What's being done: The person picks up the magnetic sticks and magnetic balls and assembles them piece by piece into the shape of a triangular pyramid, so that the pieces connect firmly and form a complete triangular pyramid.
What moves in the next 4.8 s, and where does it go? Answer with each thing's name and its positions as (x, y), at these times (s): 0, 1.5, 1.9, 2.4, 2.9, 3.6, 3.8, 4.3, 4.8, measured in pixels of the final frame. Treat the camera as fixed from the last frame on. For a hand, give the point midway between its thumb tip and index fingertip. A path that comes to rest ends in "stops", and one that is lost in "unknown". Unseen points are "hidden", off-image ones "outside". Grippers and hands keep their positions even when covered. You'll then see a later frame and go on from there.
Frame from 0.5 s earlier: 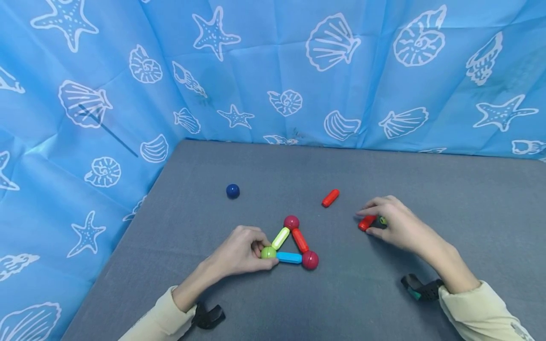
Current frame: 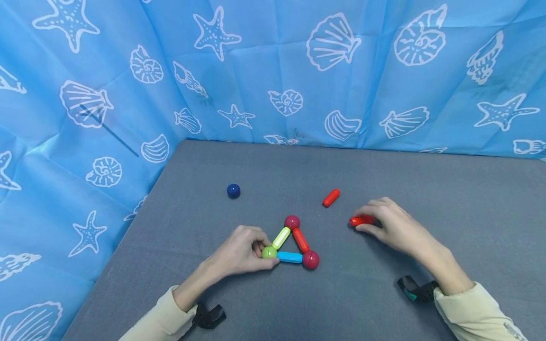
red magnetic stick: (362, 221) (309, 251) (310, 250) (311, 250) (310, 252) (308, 254) (304, 259) (281, 265) (281, 265)
lime green magnetic stick: (394, 217) (394, 217) (394, 217) (394, 217) (394, 217) (395, 218) (394, 220) (373, 221) (335, 219)
left hand: (279, 257) (280, 257) (280, 257) (280, 257) (280, 258) (281, 254) (281, 246) (279, 232) (287, 246)
right hand: (361, 224) (311, 253) (311, 255) (313, 255) (362, 223) (388, 220) (387, 222) (368, 223) (336, 225)

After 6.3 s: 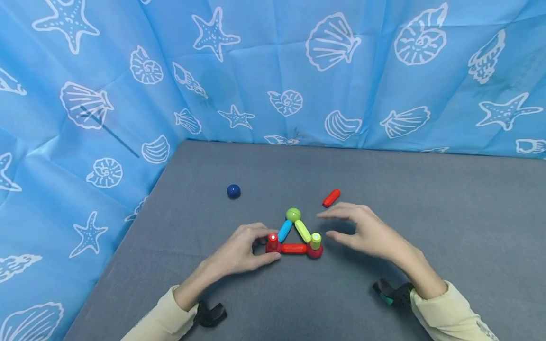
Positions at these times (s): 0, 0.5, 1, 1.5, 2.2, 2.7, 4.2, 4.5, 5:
triangle base of magnetic sticks and balls: (293, 237) (294, 239) (295, 244) (289, 238) (290, 238) (289, 238) (255, 248) (248, 250) (247, 251)
red magnetic stick: (273, 241) (273, 241) (271, 236) (270, 219) (272, 218) (272, 217) (240, 226) (233, 226) (232, 228)
lime green magnetic stick: (316, 242) (316, 245) (308, 260) (287, 255) (287, 255) (283, 255) (239, 266) (231, 268) (228, 269)
red magnetic stick: (331, 198) (329, 202) (335, 205) (332, 207) (310, 217) (309, 221) (273, 238) (266, 241) (264, 243)
left hand: (285, 246) (285, 246) (283, 241) (272, 225) (287, 239) (287, 240) (250, 248) (244, 249) (244, 252)
right hand: (329, 227) (331, 204) (337, 208) (332, 209) (315, 221) (313, 225) (269, 191) (255, 191) (237, 193)

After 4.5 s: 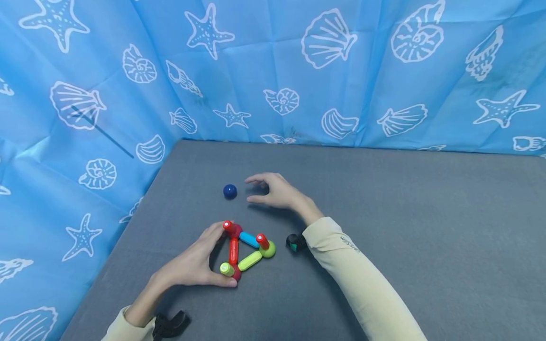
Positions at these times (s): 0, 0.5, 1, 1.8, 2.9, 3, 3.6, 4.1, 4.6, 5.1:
triangle base of magnetic sticks and balls: (245, 251) (244, 252) (244, 251) (254, 245) (276, 245) (277, 245) stops
red magnetic stick: (229, 227) (229, 229) (229, 229) (237, 223) (254, 227) (257, 227) (260, 228) (264, 235) stops
lime green magnetic stick: (227, 270) (224, 271) (225, 271) (240, 263) (270, 251) (271, 250) (273, 253) stops
red magnetic stick: (263, 242) (259, 242) (260, 243) (270, 233) (288, 228) stops
dark blue magnetic ball: (229, 191) (229, 191) (235, 195) (250, 196) (275, 198) (276, 200) (284, 205) (283, 214) (276, 229) (273, 230)
left hand: (241, 250) (240, 253) (240, 252) (249, 245) (270, 238) (271, 238) (270, 232) (274, 238) stops
right hand: (252, 191) (234, 193) (239, 195) (253, 197) (280, 201) (281, 202) (289, 207) (288, 216) (279, 232) (276, 233)

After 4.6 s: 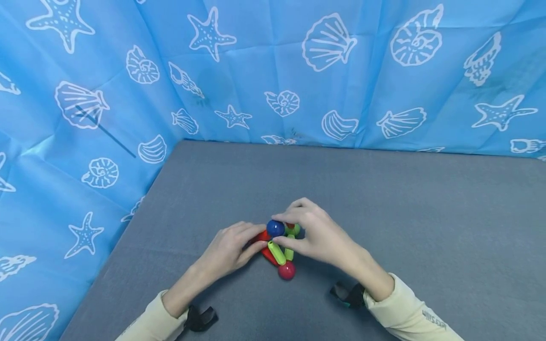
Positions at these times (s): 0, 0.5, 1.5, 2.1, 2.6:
lime green magnetic stick: (276, 253) (277, 253) (285, 245) stops
red magnetic stick: (290, 225) (290, 225) (290, 225) (277, 214) (280, 223)
right hand: (279, 232) (276, 233) (286, 250) (285, 216) (284, 224)

